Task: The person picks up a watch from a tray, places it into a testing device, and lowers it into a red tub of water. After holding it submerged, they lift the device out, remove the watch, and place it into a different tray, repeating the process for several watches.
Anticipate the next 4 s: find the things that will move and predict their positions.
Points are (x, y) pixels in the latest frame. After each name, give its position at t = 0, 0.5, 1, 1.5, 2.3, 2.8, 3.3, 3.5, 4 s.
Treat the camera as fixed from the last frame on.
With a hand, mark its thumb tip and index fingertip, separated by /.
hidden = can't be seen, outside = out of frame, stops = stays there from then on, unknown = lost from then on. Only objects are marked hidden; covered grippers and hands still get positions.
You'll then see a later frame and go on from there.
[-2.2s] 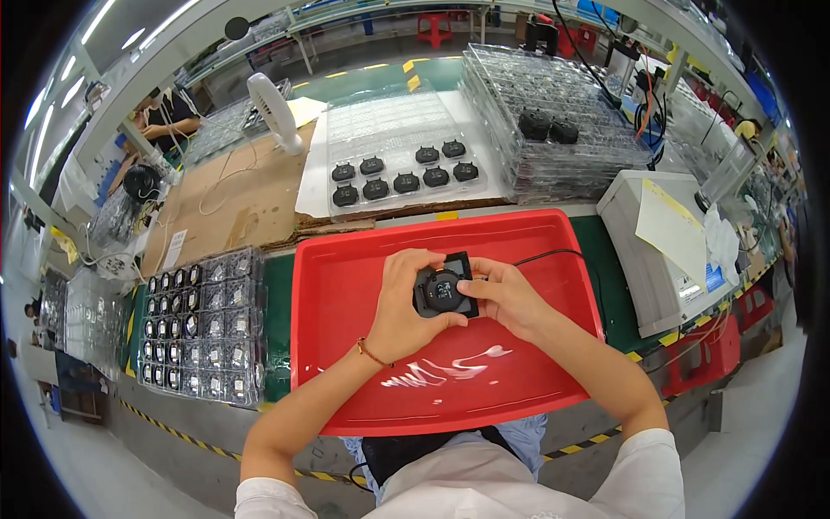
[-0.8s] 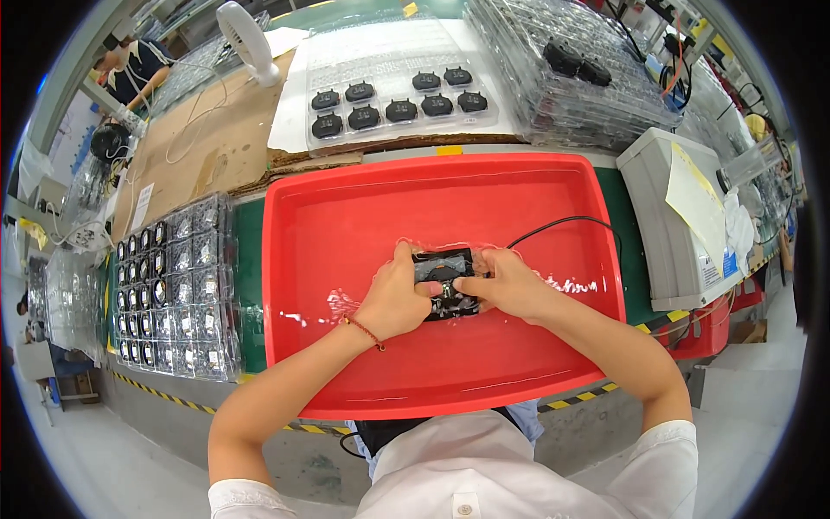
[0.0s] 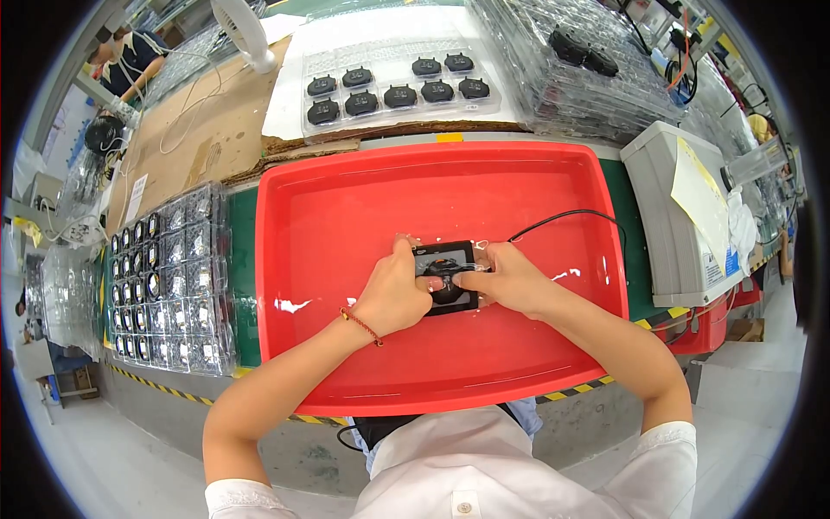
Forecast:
black square testing device with cable: (445, 276) (445, 276) (445, 277) (445, 275) (442, 219) (449, 229) (446, 232) stops
round black watch: (445, 282) (445, 281) (445, 281) (445, 279) (441, 233) (454, 239) (452, 245) stops
left hand: (429, 279)/(414, 252) (430, 279)/(415, 253) (429, 279)/(412, 251) (430, 279)/(413, 251) (428, 241)/(416, 205) (443, 245)/(427, 195) (442, 252)/(430, 224) stops
right hand: (461, 281)/(454, 272) (458, 279)/(452, 273) (459, 279)/(451, 272) (458, 278)/(448, 269) (466, 245)/(469, 208) (475, 240)/(471, 205) (477, 243)/(470, 205) (476, 247)/(470, 208) (473, 250)/(469, 207)

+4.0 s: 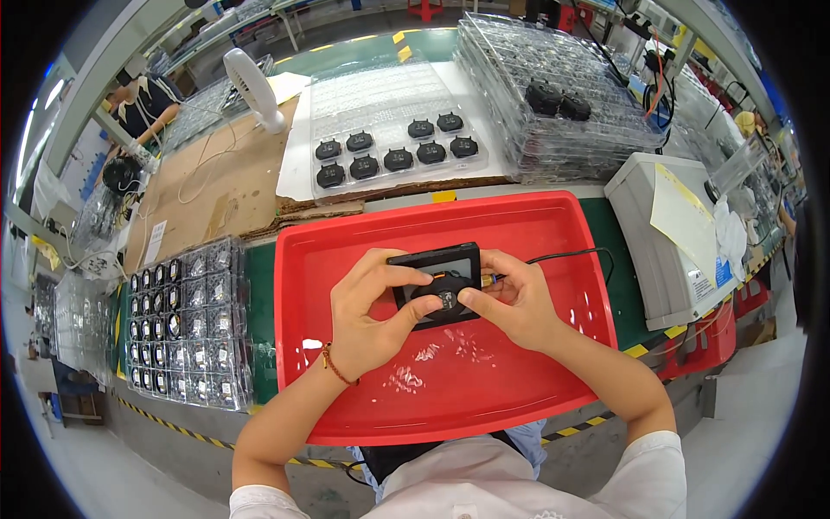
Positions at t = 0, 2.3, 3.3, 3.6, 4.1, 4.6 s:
black square testing device with cable: (436, 284) (438, 282) (422, 279) (420, 285) (420, 289) (416, 293)
round black watch: (445, 296) (409, 273) (547, 98) stops
left hand: (433, 300)/(423, 279) (412, 292)/(403, 241) (512, 84)/(550, 97) (511, 90)/(553, 92) (513, 105)/(499, 55) (537, 104)/(530, 67)
right hand: (463, 296)/(459, 258) (464, 257)/(451, 269) (458, 242)/(443, 267) (454, 248)/(440, 270) (450, 257)/(435, 270) (438, 264)/(431, 278)

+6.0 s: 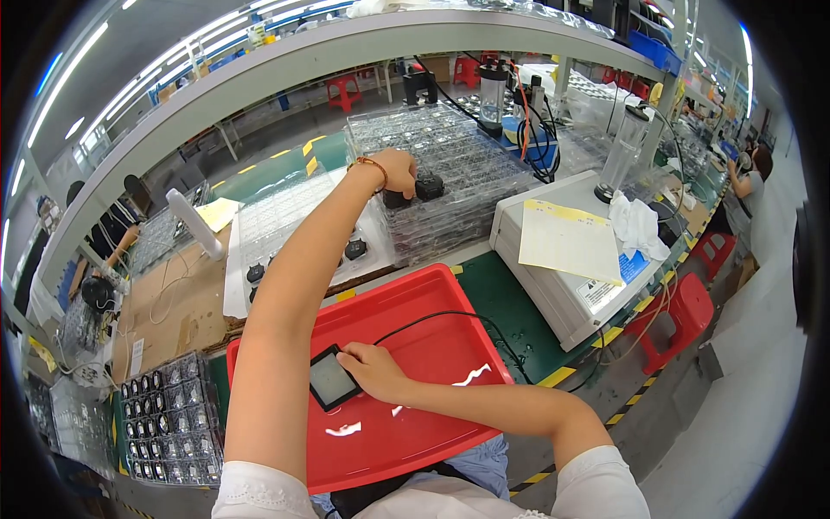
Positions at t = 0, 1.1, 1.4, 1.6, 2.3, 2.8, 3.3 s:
black square testing device with cable: (333, 378) (356, 346) (366, 343) (363, 343) (362, 353) (338, 361) (333, 362)
round black watch: hidden (165, 421) (170, 415) (159, 417) (340, 359) (338, 362) (336, 366)
left hand: (407, 199)/(409, 180) (172, 421)/(160, 413) (180, 419)/(167, 414) (161, 416)/(155, 415) (357, 376)/(331, 337) (355, 381)/(332, 346) (331, 372)/(302, 323)
right hand: (340, 355)/(344, 362) (373, 321)/(369, 325) (380, 317)/(375, 324) (377, 318)/(372, 325) (372, 332)/(365, 340) (354, 350)/(350, 346) (350, 360)/(347, 345)

